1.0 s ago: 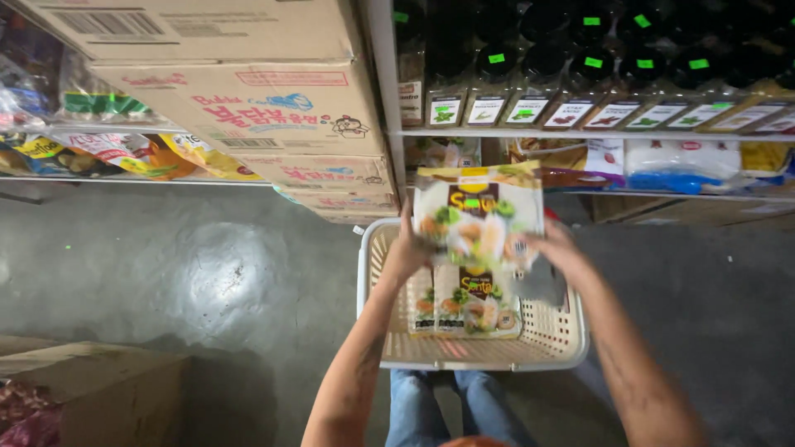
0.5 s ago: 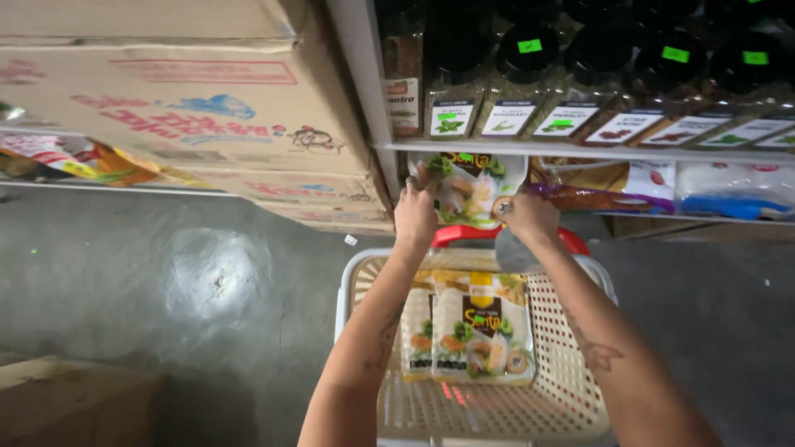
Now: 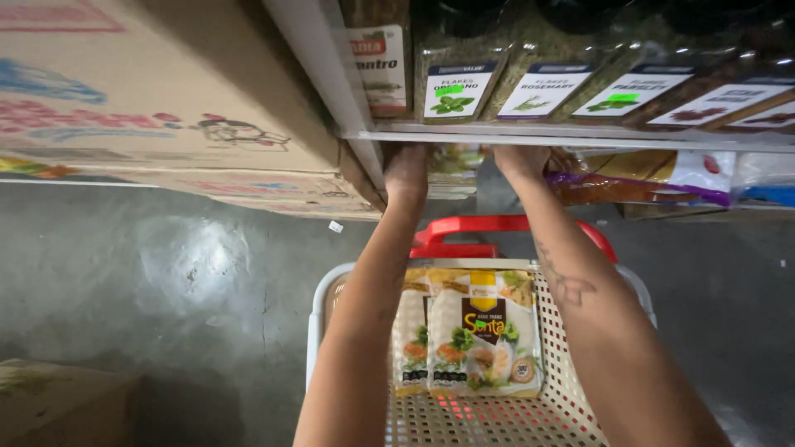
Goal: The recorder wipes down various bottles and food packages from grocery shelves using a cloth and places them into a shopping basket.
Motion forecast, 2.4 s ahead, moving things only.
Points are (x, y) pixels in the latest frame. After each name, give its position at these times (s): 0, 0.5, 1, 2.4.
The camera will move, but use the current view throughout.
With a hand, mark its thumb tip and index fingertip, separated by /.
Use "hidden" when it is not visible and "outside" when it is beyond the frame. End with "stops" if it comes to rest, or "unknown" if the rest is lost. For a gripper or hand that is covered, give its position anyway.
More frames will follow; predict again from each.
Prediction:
Sentai rice paper pack: (455, 159) (453, 168) hidden (466, 240)
Sentai rice paper packs: (476, 333) (476, 333) (476, 333) outside
grey wiping cloth: (494, 190) (490, 196) (486, 180) (594, 408)
left hand: (423, 152)/(422, 147) (429, 128)/(418, 107) (450, 196)/(449, 190) outside
right hand: (496, 132)/(507, 124) (485, 150)/(498, 134) (489, 177)/(501, 170) (629, 387)/(635, 351)

